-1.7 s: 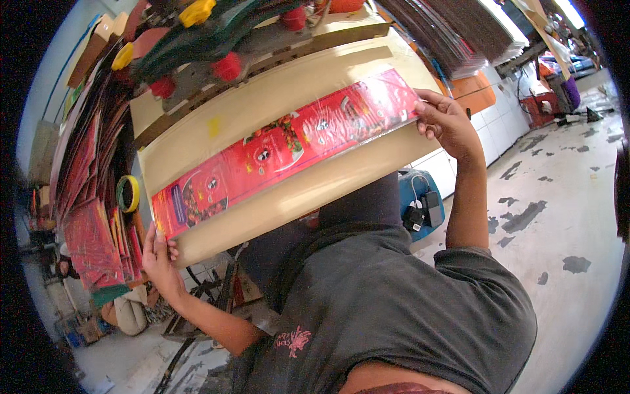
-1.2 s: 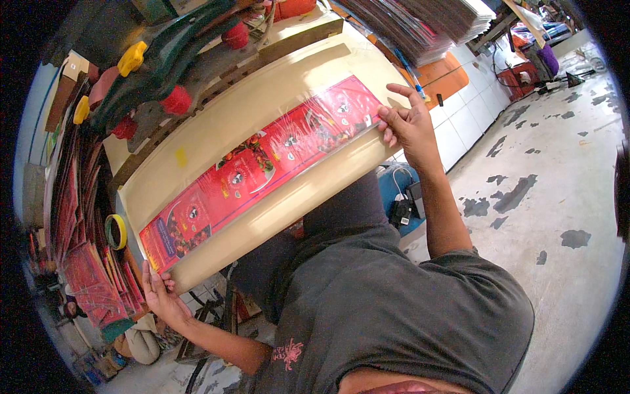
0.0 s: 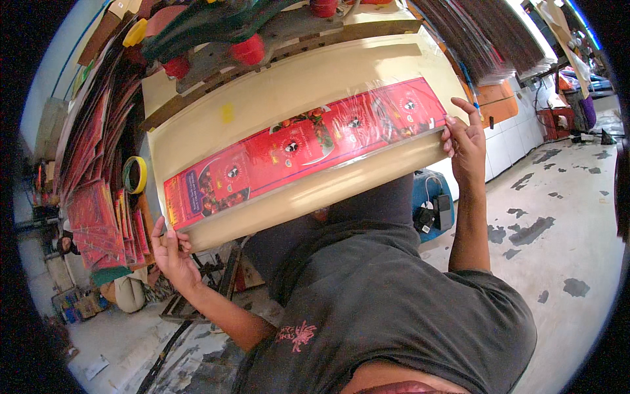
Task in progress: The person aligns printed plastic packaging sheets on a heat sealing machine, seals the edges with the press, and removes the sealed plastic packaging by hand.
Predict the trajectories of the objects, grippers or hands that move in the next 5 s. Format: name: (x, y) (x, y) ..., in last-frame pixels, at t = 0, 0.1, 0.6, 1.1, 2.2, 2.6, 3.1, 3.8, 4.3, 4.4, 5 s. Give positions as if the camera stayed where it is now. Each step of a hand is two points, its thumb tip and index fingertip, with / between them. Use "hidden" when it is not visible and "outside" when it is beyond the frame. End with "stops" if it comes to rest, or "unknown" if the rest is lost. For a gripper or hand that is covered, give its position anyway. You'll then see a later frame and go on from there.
long red printed packaging sheet in clear plastic: (303, 144) (301, 144) (310, 143) (309, 139) (311, 140) (310, 142) (311, 147) (320, 164) (331, 177) stops
left hand: (169, 230)/(161, 219) (169, 231)/(160, 220) (170, 230)/(157, 214) (172, 231)/(159, 212) (168, 230)/(159, 214) (168, 231)/(160, 214) (167, 224)/(173, 225) (154, 241)/(155, 233) stops
right hand: (450, 116)/(452, 101) (449, 116)/(452, 102) (451, 118)/(447, 110) (446, 113)/(444, 123) (452, 112)/(444, 124) (449, 116)/(440, 130) (451, 116)/(447, 129) (464, 124)/(452, 108) (474, 137)/(468, 101) stops

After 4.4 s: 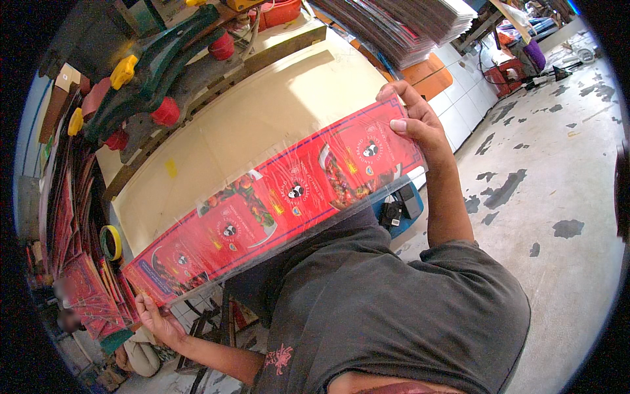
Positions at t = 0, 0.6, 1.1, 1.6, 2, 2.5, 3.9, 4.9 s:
long red printed packaging sheet in clear plastic: (270, 205) (268, 206) (251, 203) (230, 207) (236, 201) (239, 179) (220, 131) (206, 140)
left hand: (144, 298)/(143, 293) (145, 298)/(144, 293) (146, 297)/(141, 291) (145, 297)/(142, 293) (152, 293)/(151, 287) (141, 268)/(134, 261) (128, 216)/(126, 214) (133, 211)/(132, 208)
right hand: (396, 125)/(384, 90) (392, 121)/(379, 90) (384, 104)/(379, 112) (393, 92)/(383, 95) (394, 94)/(384, 94) (361, 101)/(360, 105) (328, 66)/(325, 61) (332, 59)/(331, 53)

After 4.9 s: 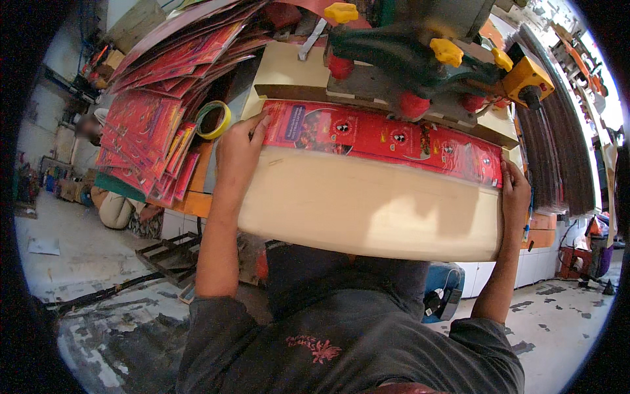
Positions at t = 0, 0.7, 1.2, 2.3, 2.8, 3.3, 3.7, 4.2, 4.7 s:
long red printed packaging sheet in clear plastic: (388, 136) (403, 140) (406, 138) (397, 139) (396, 138) (394, 138) (402, 139) stops
right hand: (505, 165)/(505, 158) (501, 165)/(499, 159) (499, 163)/(499, 157) (504, 165)/(503, 156) (506, 178)/(505, 166) stops

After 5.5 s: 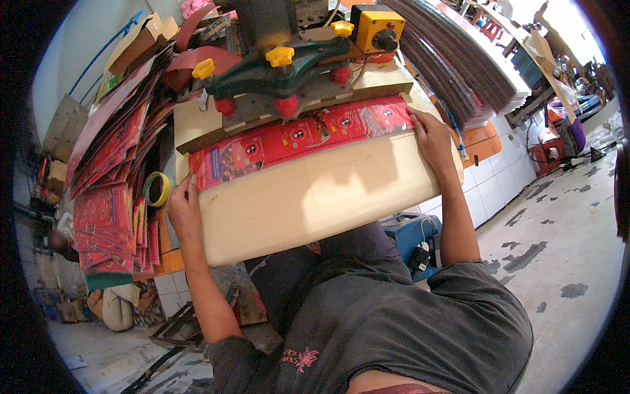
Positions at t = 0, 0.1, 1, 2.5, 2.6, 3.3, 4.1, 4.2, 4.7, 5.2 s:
long red printed packaging sheet in clear plastic: (300, 134) (301, 134) (306, 132) (300, 139) (301, 138) (281, 157) (287, 172) (283, 167) (308, 138) (311, 149)
left hand: (192, 178)/(190, 174) (192, 179)/(189, 174) (196, 170)/(190, 161) (195, 171)/(178, 163) (193, 174)/(177, 167) (194, 173)/(195, 182) (195, 177)/(188, 177) (194, 176)/(187, 177) (183, 181)/(183, 184) (200, 185)/(192, 174)
right hand: (414, 118)/(411, 108) (414, 117)/(410, 108) (404, 107)/(405, 104) (414, 103)/(413, 91) (415, 104)/(413, 90) (368, 127)/(363, 118) (174, 164)/(174, 154) (178, 163)/(177, 153) (168, 155)/(170, 146) (176, 188)/(184, 180)

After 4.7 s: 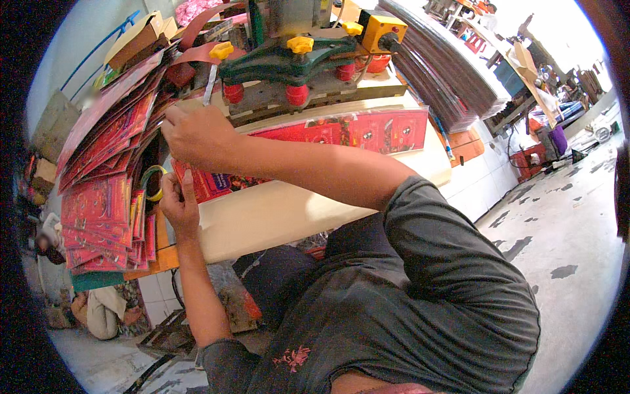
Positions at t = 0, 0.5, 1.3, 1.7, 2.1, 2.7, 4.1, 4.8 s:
long red printed packaging sheet in clear plastic: (310, 136) (314, 145) (285, 144) (290, 142) (291, 141) (288, 148) (295, 147) (315, 142)
left hand: (185, 172)/(184, 177) (201, 178)/(193, 168) (168, 170)/(170, 176) (164, 173)/(168, 179) (165, 173)/(168, 177) (158, 174)/(161, 178) (145, 175)/(150, 176) (156, 176)/(161, 182)
right hand: (174, 144)/(176, 135) (184, 174)/(191, 167) (505, 127)/(505, 132) (423, 117)/(426, 101) (371, 117)/(368, 106) (455, 107)/(456, 110) (408, 154)/(407, 155) (406, 147)/(395, 144)

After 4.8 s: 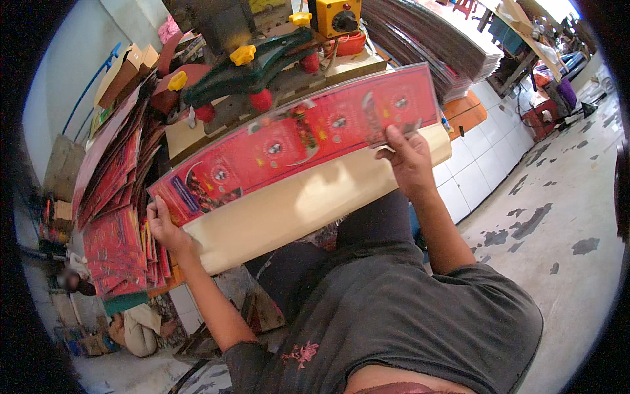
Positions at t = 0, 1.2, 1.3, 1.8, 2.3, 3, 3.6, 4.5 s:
long red printed packaging sheet in clear plastic: (293, 142) (199, 213) (220, 202) (281, 166) (294, 160) (294, 168) (289, 174) (308, 179)
left hand: (157, 202)/(164, 206) (149, 243)/(145, 226) (167, 242)/(163, 225) (142, 255)/(143, 241) (167, 229)/(164, 224) (187, 229)/(185, 224) (168, 227)/(167, 220) (166, 221)/(171, 216)
right hand: (390, 130)/(379, 128) (364, 193)/(336, 174) (367, 182)/(341, 169) (435, 107)/(419, 98) (420, 113)/(415, 108) (420, 124)/(414, 117) (417, 117)/(410, 116) (419, 101)/(403, 102)

